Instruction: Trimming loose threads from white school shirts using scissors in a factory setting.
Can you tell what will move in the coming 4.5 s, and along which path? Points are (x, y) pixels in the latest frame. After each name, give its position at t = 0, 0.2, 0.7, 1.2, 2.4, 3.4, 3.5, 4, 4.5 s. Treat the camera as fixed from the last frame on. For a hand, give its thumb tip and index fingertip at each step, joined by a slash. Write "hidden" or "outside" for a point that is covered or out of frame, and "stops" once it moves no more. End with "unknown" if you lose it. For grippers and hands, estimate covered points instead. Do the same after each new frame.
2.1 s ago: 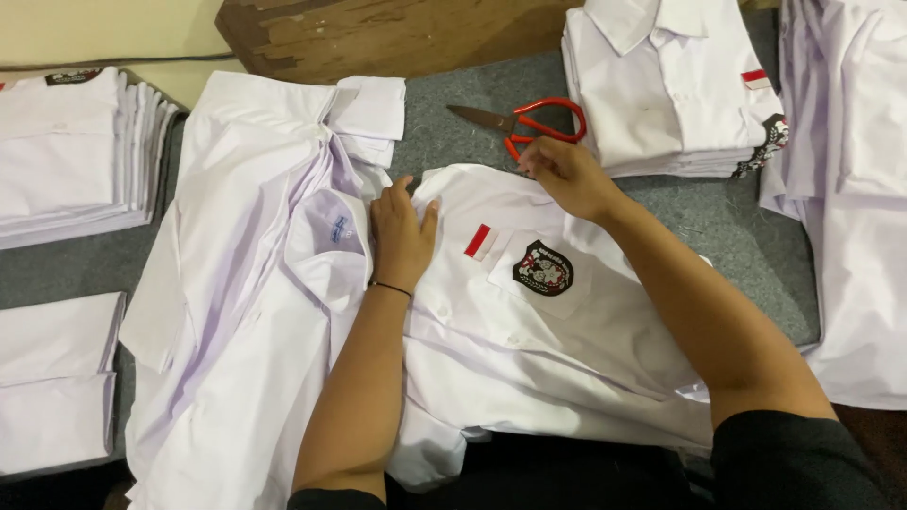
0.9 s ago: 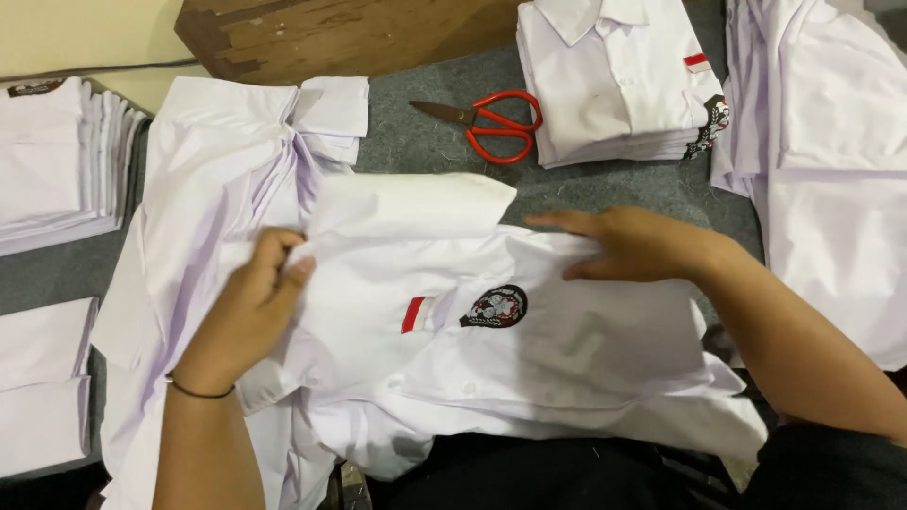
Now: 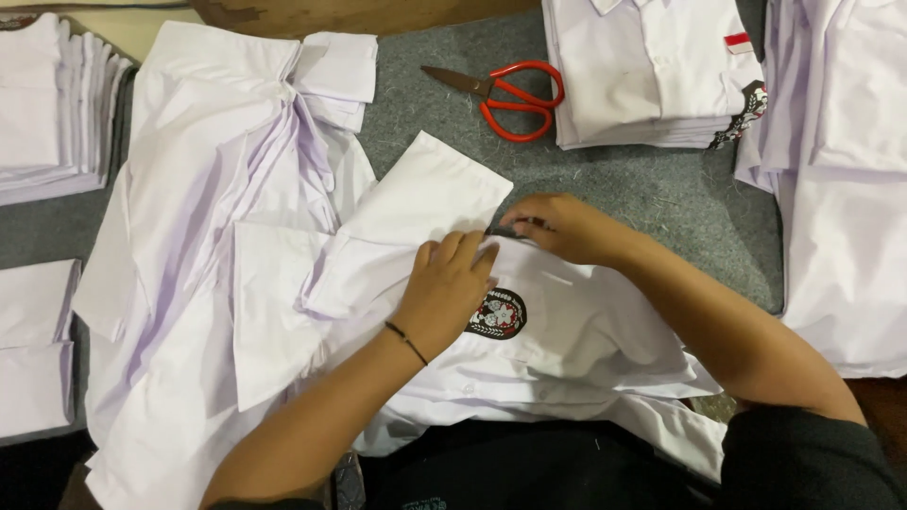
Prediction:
left hand: (489, 281)/(493, 245) (480, 291)/(483, 260) (477, 283)/(484, 263) (475, 283)/(481, 265) (474, 286)/(480, 269) (485, 299)/(493, 272) (490, 303)/(495, 272) (387, 183)/(370, 174) (361, 190)/(358, 209)
right hand: (512, 226)/(501, 220) (495, 236)/(488, 230) (486, 233)/(492, 234) (522, 190)/(530, 190) (432, 118)/(432, 111) (473, 97)/(462, 103) (460, 108)/(439, 125) (459, 122)/(455, 123) (452, 146)/(461, 142)

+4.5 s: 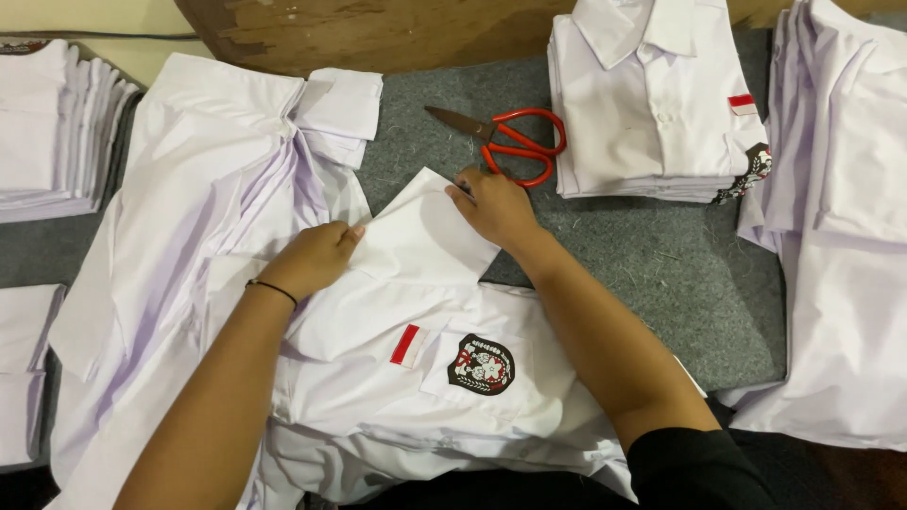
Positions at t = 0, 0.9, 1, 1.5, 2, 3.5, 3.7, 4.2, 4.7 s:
white school shirt with badge: (473, 380) (474, 377) (473, 377) (474, 379) (471, 382) (425, 399) (425, 400) (422, 396) (446, 357)
left hand: (354, 233)/(350, 250) (364, 234)/(353, 232) (358, 235)/(351, 230) (351, 247)/(348, 227) (420, 291)/(405, 245) (169, 217)/(176, 225) (163, 216)/(171, 217) (144, 215)/(127, 256) (189, 237)/(139, 192)
right hand: (450, 192)/(461, 188) (471, 162)/(479, 172) (474, 160)/(481, 171) (483, 151)/(487, 163) (469, 150)/(457, 154) (663, 419)/(643, 393) (618, 438)/(613, 412) (736, 307)/(714, 313) (783, 274)/(733, 279)

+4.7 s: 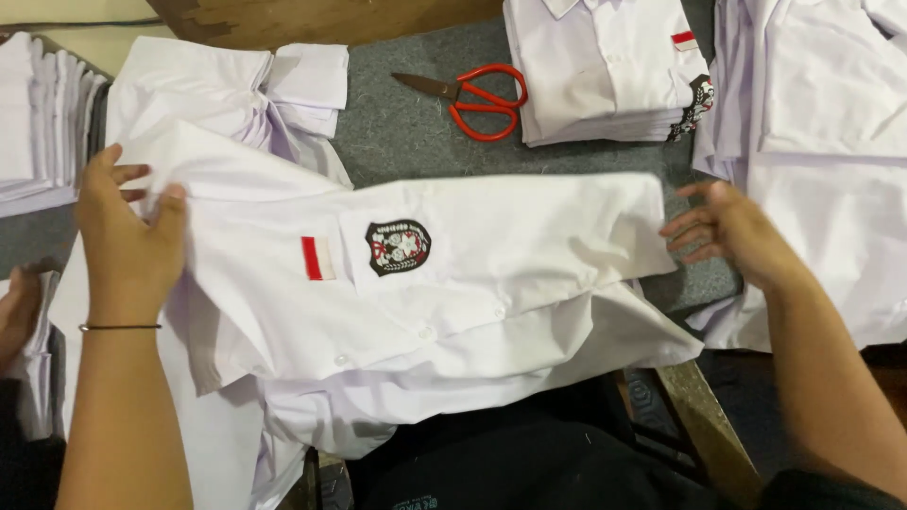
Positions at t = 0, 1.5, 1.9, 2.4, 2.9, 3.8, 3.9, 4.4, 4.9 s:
white school shirt with badge: (421, 283) (431, 319) (533, 328) (483, 301) (486, 296) (489, 290) (487, 290) (490, 299) (490, 300)
left hand: (171, 189)/(119, 148) (217, 223)/(213, 254) (160, 319)/(154, 266) (290, 289)/(246, 244) (292, 333)/(298, 291) (308, 368)/(271, 287) (308, 355)/(246, 270) (236, 377)/(233, 329) (450, 310)/(443, 259)
right hand: (715, 180)/(678, 197) (710, 214)/(707, 234) (833, 152)/(833, 147) (691, 187)/(698, 167) (713, 201)/(725, 205) (716, 215)/(727, 226) (714, 216)/(725, 226) (713, 221)/(725, 222) (468, 309)/(452, 270)

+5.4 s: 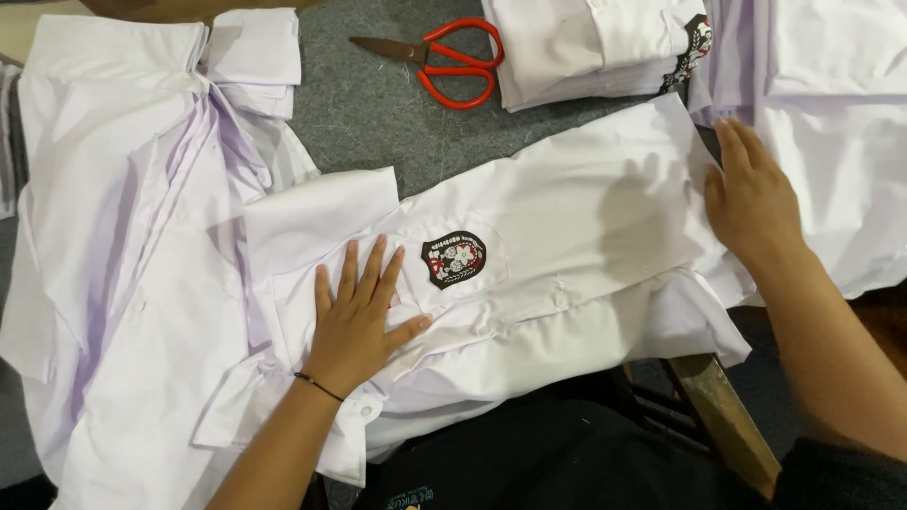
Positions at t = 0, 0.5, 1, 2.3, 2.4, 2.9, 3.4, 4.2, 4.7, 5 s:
right hand: (712, 170)/(725, 119) (733, 134)/(731, 141) (683, 149)/(657, 153) (719, 153)/(662, 172) (744, 133)/(722, 141) (789, 133)/(759, 147) (787, 136)/(744, 158) (545, 166)/(528, 204) (547, 136)/(528, 145) (569, 118)/(553, 136)

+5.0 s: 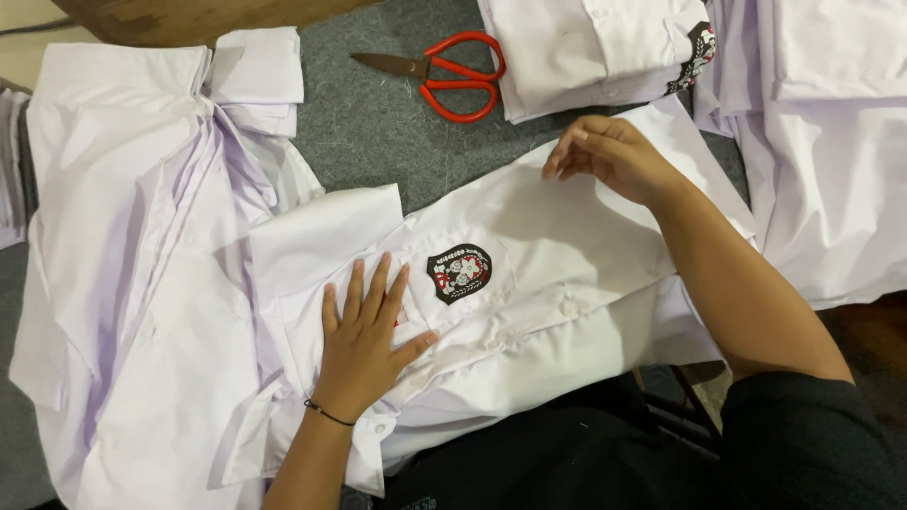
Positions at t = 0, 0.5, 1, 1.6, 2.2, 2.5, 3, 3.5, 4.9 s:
left hand: (436, 335)/(405, 269) (437, 335)/(405, 269) (436, 335)/(404, 269) (461, 373)/(465, 311) (452, 404)/(470, 393) (446, 405)/(466, 394) (452, 410)/(463, 399) (438, 414)/(446, 408) (437, 399)/(438, 394)
right hand: (574, 131)/(558, 149) (576, 126)/(560, 148) (572, 133)/(565, 145) (497, 269)/(479, 232) (509, 323)/(490, 315) (506, 325)/(490, 315) (518, 302)/(523, 297) (561, 361)/(511, 311) (502, 398)/(468, 370)

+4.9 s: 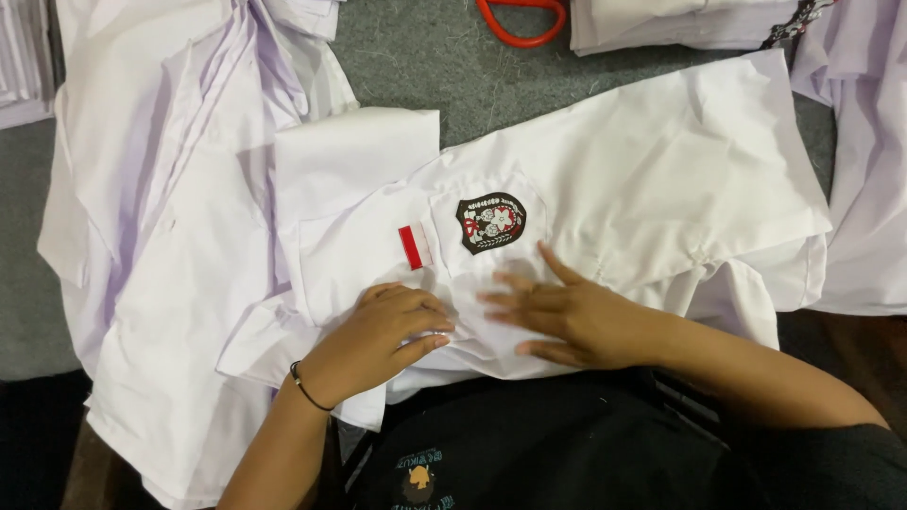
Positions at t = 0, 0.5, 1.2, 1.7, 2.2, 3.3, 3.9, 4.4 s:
white school shirt with badge: (512, 252) (512, 255) (516, 255) (516, 255) (520, 260) (523, 263) (518, 266) (513, 271)
left hand: (446, 342)/(448, 337) (444, 340)/(449, 334) (441, 314)/(449, 283) (412, 318)/(424, 288) (284, 219)/(260, 181) (320, 280)/(296, 222) (292, 173)/(313, 141) (410, 174)/(408, 136)
right hand: (516, 351)/(484, 318) (496, 349)/(473, 290) (513, 361)/(470, 314) (657, 196)/(641, 171) (775, 104)/(806, 64) (785, 117)/(803, 69) (797, 106)/(805, 64) (624, 94)/(622, 80)

